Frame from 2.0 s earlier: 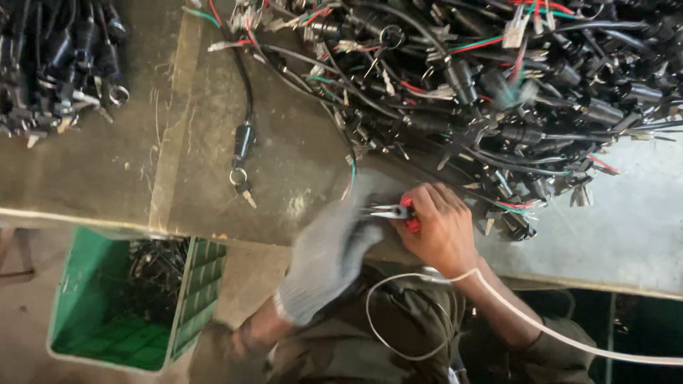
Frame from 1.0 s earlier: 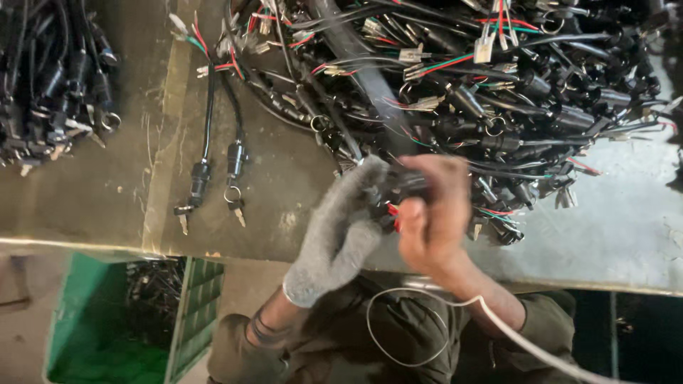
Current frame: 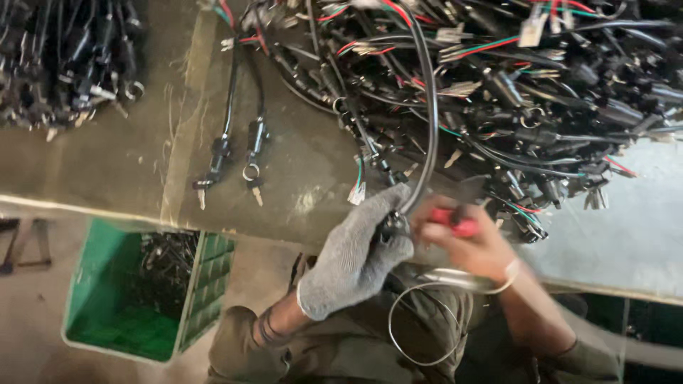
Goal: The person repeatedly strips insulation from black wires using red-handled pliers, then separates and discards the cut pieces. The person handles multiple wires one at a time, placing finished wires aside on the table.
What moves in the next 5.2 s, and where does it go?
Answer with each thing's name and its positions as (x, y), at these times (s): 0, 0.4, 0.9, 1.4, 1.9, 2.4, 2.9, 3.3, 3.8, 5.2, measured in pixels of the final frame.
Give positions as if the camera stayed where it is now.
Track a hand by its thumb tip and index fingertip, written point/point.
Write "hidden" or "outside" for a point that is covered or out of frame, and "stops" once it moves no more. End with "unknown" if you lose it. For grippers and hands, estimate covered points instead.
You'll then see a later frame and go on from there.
red-handled pliers: (448, 221) (435, 216) (423, 207) (449, 204) (424, 209) (442, 206) (419, 227) (430, 231) (408, 206) (409, 201)
black wired key switch: (393, 226) (404, 237) (332, 226) (225, 132) stops
black wired key switch: (386, 176) (386, 176) (386, 176) (381, 162) (305, 201) (346, 237) (388, 230) (400, 253) (282, 212) (240, 133)
left hand: (404, 242)/(397, 190) (410, 258)/(411, 200) (345, 224)/(339, 184) (332, 190)/(310, 148) (331, 212)/(305, 171) (358, 237)/(341, 192) (360, 225)/(366, 180) (277, 222)/(301, 189) (264, 180)/(286, 156) (382, 223)/(369, 176)
right hand: (426, 231)/(422, 209) (421, 224)/(421, 198) (405, 220)/(430, 191) (358, 172)/(380, 148) (398, 238)/(417, 182) (436, 219)/(434, 200) (409, 235)/(422, 214) (396, 220)/(414, 211) (394, 226)/(413, 186) (405, 232)/(416, 179)

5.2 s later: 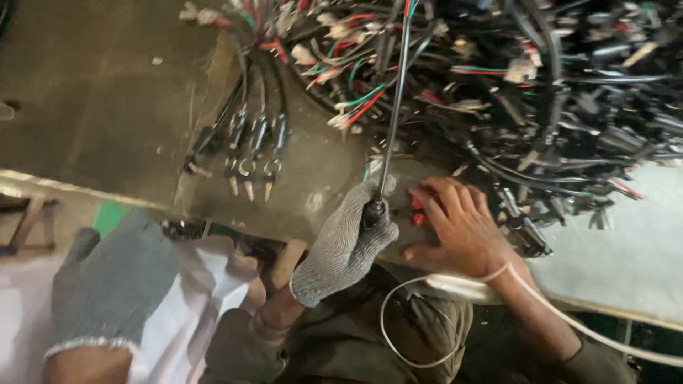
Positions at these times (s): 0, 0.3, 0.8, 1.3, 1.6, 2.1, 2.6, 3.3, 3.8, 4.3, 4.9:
red-handled pliers: (417, 210) (450, 216) (438, 244) (443, 258) (432, 242) (411, 212) (411, 212) (435, 212) (430, 240) (436, 248) (430, 216)
black wired key switch: (375, 211) (388, 228) (412, 238) (420, 263) (412, 242) (231, 166) (227, 135) stops
black wired key switch: hidden hidden hidden hidden hidden hidden (384, 148) (330, 232) (394, 240) (407, 255) (232, 154)
left hand: (391, 229)/(381, 183) (405, 248)/(393, 197) (411, 258)/(404, 198) (417, 290)/(433, 233) (415, 261)/(417, 207) (250, 164)/(210, 121) (343, 195)/(330, 157) (347, 240)/(312, 185) (402, 256)/(393, 196) (410, 282)/(418, 224) (250, 173)/(212, 132)
right hand: (411, 241)/(425, 189) (442, 237)/(441, 212) (425, 245)/(433, 226) (400, 249)/(422, 240) (419, 253)/(426, 226) (399, 197)/(413, 159) (369, 158)/(388, 135) (423, 226)/(435, 198) (416, 249)/(423, 225) (401, 237)/(419, 230) (453, 254)/(471, 252)

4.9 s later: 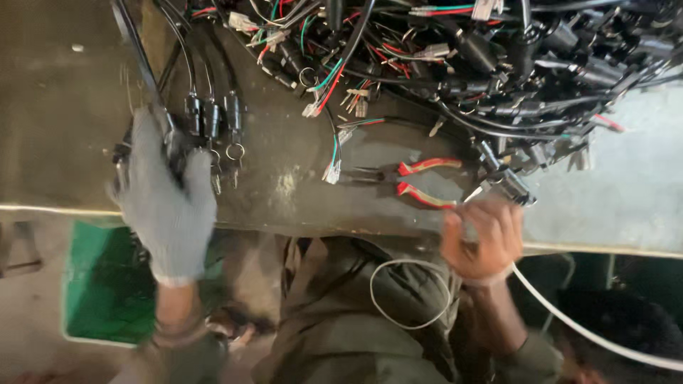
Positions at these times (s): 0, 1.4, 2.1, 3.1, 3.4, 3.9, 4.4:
white cable: (510, 267) (502, 272) outside (663, 215) stops
black wired key switch: (174, 144) (152, 115) (156, 115) (156, 114) (152, 107) (157, 118) (157, 118)
black wired key switch: hidden hidden hidden hidden hidden (500, 140) (342, 220)
left hand: (205, 160)/(150, 121) (220, 137)/(178, 111) (223, 139)/(183, 117) (221, 140)/(178, 114) (204, 131)/(176, 97) (340, 191)/(336, 162) (366, 242)/(354, 193)
right hand: (435, 214)/(454, 210) (380, 264)/(387, 216) (570, 318)/(597, 291) (621, 315)/(634, 304) (426, 199)/(437, 172) (507, 140)/(500, 120) (414, 185)/(438, 144)

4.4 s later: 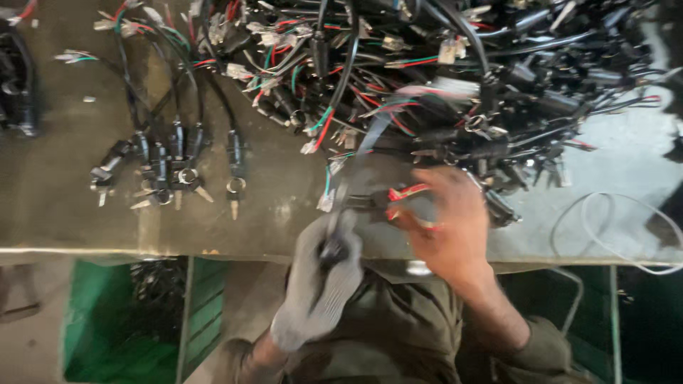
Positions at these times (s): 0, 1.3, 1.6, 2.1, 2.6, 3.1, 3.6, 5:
red-handled pliers: (397, 205) (411, 245) (395, 218) (400, 207) (410, 204) (420, 202) (402, 230) (386, 207)
black wired key switch: (334, 249) (380, 259) (348, 267) (152, 141) stops
black wired key switch: hidden hidden hidden (501, 74) (390, 239) (339, 240) (364, 236) hidden
left hand: (358, 269)/(345, 223) (386, 284)/(392, 226) (357, 264)/(346, 218) (245, 180)/(189, 137) (406, 267)/(390, 202) (358, 260)/(332, 204) (378, 247)/(356, 194) (323, 235)/(272, 167)
right hand: (400, 212)/(419, 174) (366, 233)/(389, 224) (398, 225)/(395, 201) (497, 63)/(512, 58) (410, 226)/(398, 214) (409, 223)/(412, 200) (394, 237)/(401, 217) (398, 166)/(407, 146)

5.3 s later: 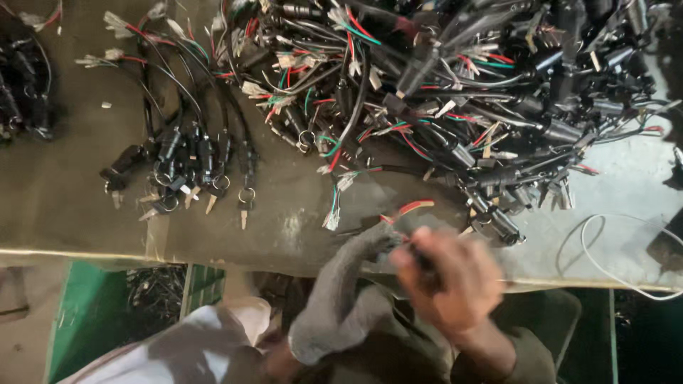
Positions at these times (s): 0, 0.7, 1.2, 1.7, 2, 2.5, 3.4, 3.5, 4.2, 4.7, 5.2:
red-handled pliers: (399, 220) (388, 228) (399, 244) (378, 243) (392, 252) (402, 222) (402, 222) (402, 222) (400, 251) (395, 263) (370, 224)
black wired key switch: (422, 261) (324, 256) (355, 254) (372, 281) (364, 270) (177, 169) hidden hidden hidden hidden hidden
black wired key switch: hidden hidden hidden hidden hidden (502, 176) (338, 284) (319, 291) (345, 263) (366, 279) (256, 266)
left hand: (385, 301)/(382, 234) (347, 270)/(323, 212) (378, 272)/(349, 225) (381, 310)/(389, 244) (367, 294)/(367, 237) (232, 188)/(175, 156) (356, 309)/(336, 267) (339, 309)/(317, 272) (362, 276)/(331, 234) (378, 299)/(374, 244) (285, 258)/(256, 222)
right hand: (396, 253)/(420, 235) (382, 251)/(394, 208) (393, 258)/(392, 234) (363, 247)/(382, 238) (379, 256)/(378, 229) (492, 193)/(495, 163) (352, 269)/(346, 264) (355, 250)/(360, 238) (386, 255)/(391, 243) (368, 249)/(377, 236) (353, 247)/(372, 208)

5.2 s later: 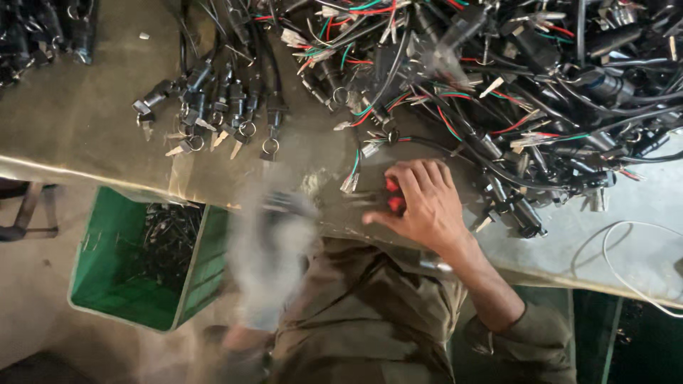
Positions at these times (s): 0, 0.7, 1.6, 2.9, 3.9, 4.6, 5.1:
red-handled pliers: (393, 194) (395, 189) (414, 190) (423, 213) (426, 189) (417, 186) (427, 225)
black wired key switch: hidden hidden (381, 190) (390, 232) (210, 92) stops
black wired key switch: hidden hidden hidden hidden (483, 160) (319, 257) (373, 214)
left hand: (305, 211)/(283, 171) outside (394, 204)/(385, 164) (401, 247)/(400, 186) (394, 193)/(393, 153) (340, 273)/(325, 232) (391, 227)/(361, 170)
right hand: (370, 216)/(396, 180) (374, 203)/(399, 169) (393, 228)/(396, 179) (398, 207)/(415, 197) (470, 149)/(496, 126) (400, 227)/(430, 174) (405, 236)/(408, 229)

